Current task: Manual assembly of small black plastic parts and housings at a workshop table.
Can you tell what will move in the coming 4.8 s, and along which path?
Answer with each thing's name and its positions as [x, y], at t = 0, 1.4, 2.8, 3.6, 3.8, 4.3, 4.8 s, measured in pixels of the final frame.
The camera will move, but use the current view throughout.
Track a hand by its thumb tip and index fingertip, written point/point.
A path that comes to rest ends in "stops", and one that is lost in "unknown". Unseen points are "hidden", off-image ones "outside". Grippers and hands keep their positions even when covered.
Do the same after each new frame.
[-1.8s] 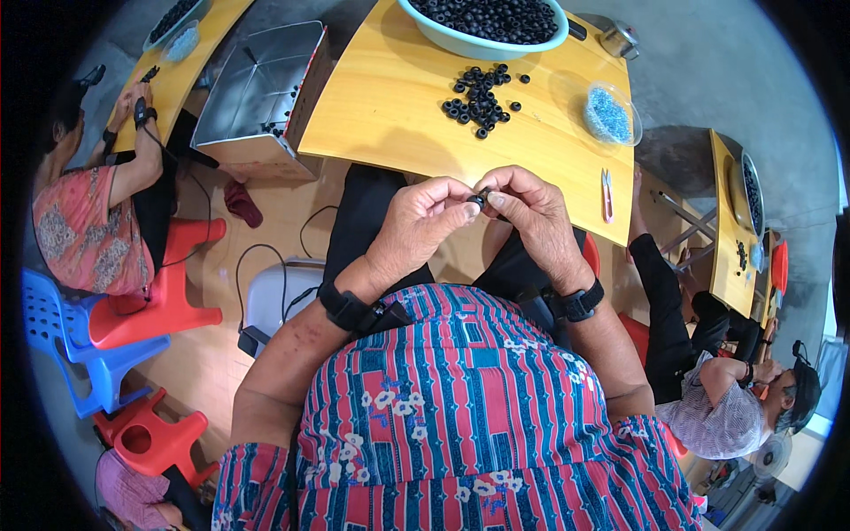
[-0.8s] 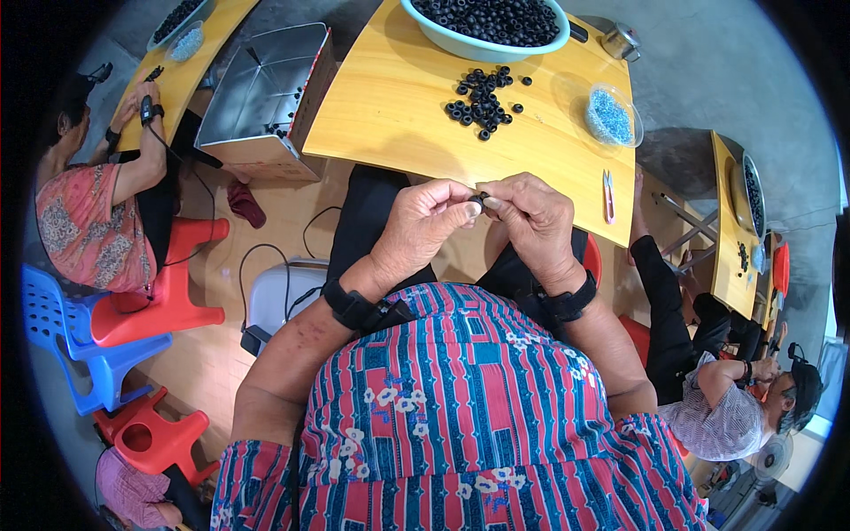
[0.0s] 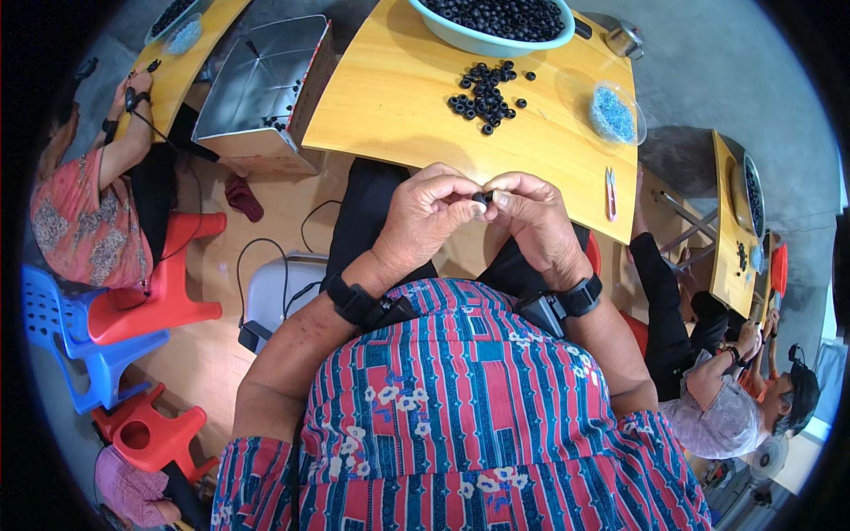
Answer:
black plastic ring assembly: [483, 198] [493, 210] [491, 206] [493, 210] [493, 214] [600, 233] hidden
left hand: [481, 208]/[482, 196] [499, 233]/[499, 189] [489, 213]/[496, 195] [500, 231]/[501, 200] [501, 233]/[500, 203] [479, 225]/[495, 196] [472, 223]/[486, 200]
right hand: [496, 195]/[485, 184] [492, 225]/[491, 202] [490, 220]/[488, 197] [492, 224]/[492, 200] [492, 226]/[490, 204] [600, 242]/[600, 233] [599, 271]/[600, 269]

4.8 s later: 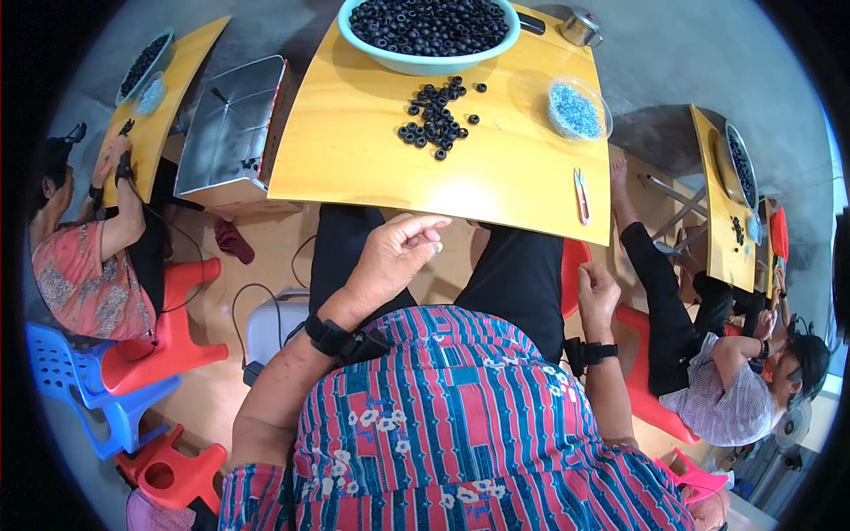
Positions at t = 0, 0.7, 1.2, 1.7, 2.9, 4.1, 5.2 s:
black plastic ring housing: [446, 145] [450, 152] [452, 160] [434, 193] [431, 192] [429, 187] [424, 183]
thin metal pin: hidden hidden hidden hidden hidden [461, 176] [442, 182]
left hand: [435, 248]/[447, 222] [436, 220]/[443, 215] [436, 216]/[442, 208] [438, 203]/[439, 193] [439, 201]/[435, 200] [432, 197]/[433, 191] [430, 188]/[431, 186]
right hand: [583, 271]/[583, 269] [463, 164]/[456, 150] [468, 171]/[463, 163] [451, 207]/[447, 192] [515, 153]/[516, 151] [470, 176]/[470, 170] [449, 187]/[447, 173]

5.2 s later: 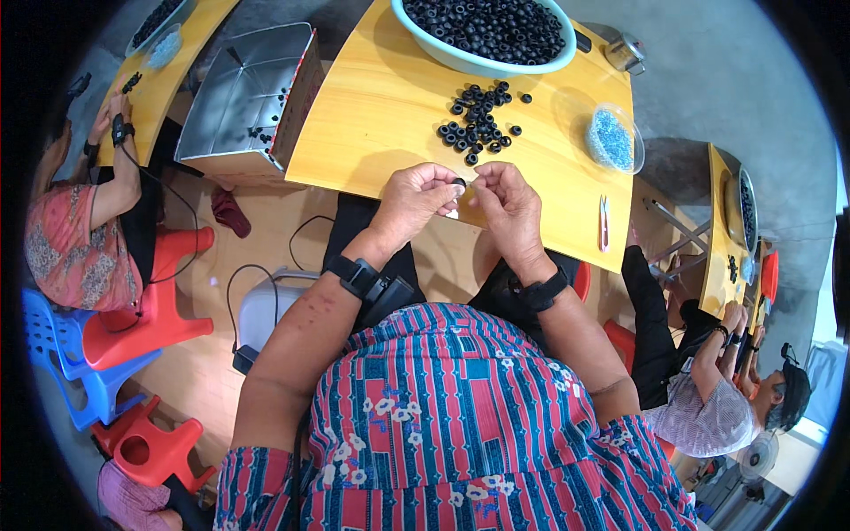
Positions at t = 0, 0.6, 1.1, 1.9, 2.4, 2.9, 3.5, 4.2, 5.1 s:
black plastic ring housing: [458, 183] [458, 182] [458, 182] [457, 191] [458, 196] [459, 197] [466, 219] [469, 220] [471, 226]
black plastic ring cap: hidden hidden hidden hidden [496, 134] [505, 182] hidden hidden [490, 215]
left hand: [458, 187]/[458, 184] [457, 188]/[458, 184] [460, 189]/[459, 184] [459, 196]/[458, 192] [458, 202]/[460, 197] [459, 205]/[460, 199] [465, 228]/[468, 217] [469, 228]/[471, 219] [470, 234]/[473, 224]
right hand: [478, 188]/[479, 175] [476, 190]/[472, 184] [475, 193]/[473, 185] [517, 147]/[513, 139] [503, 134]/[504, 127] [510, 182]/[495, 177] [482, 223]/[474, 208] [490, 219]/[479, 206] [500, 210]/[494, 208]

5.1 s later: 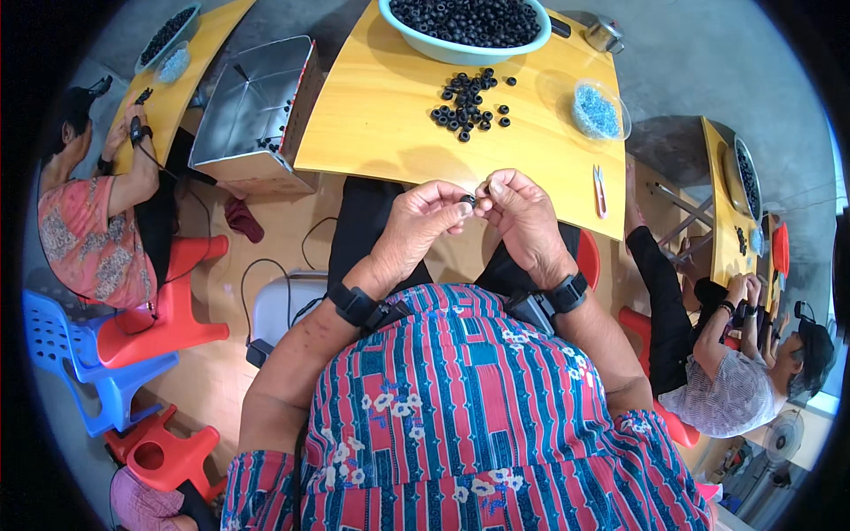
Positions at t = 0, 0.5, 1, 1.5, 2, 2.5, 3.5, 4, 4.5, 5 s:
black plastic ring cap: [485, 190] [485, 192] [480, 197] [478, 199] [474, 202] [470, 199] stops
right hand: [494, 185]/[488, 183] [497, 185]/[482, 183] [491, 190]/[476, 186] [487, 193]/[475, 188] [482, 197]/[473, 189] [480, 197]/[472, 190] stops

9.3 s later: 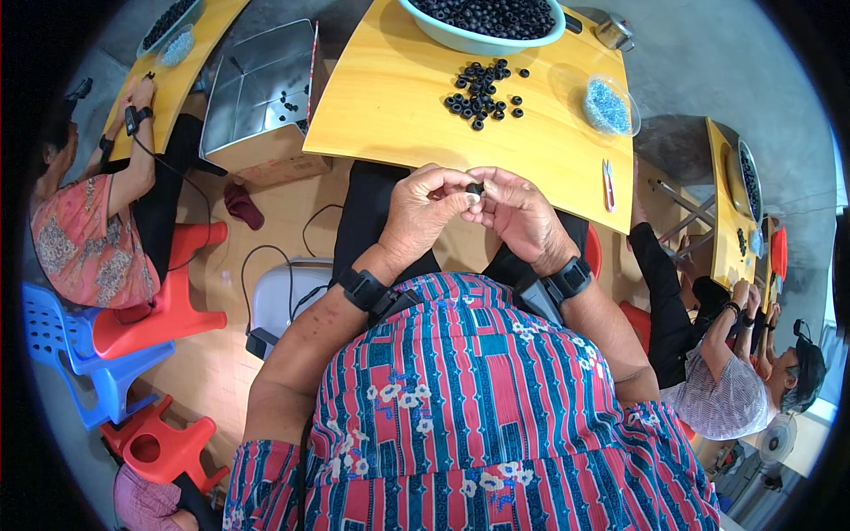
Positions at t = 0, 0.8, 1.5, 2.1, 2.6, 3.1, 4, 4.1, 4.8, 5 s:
right hand: [489, 181]/[472, 177] [491, 194]/[478, 204] [488, 195]/[476, 189] [493, 190]/[473, 199] [484, 190]/[471, 195] [484, 192]/[470, 201] [489, 190]/[475, 203] [490, 190]/[475, 202] [505, 187]/[475, 196] [506, 187]/[477, 195]

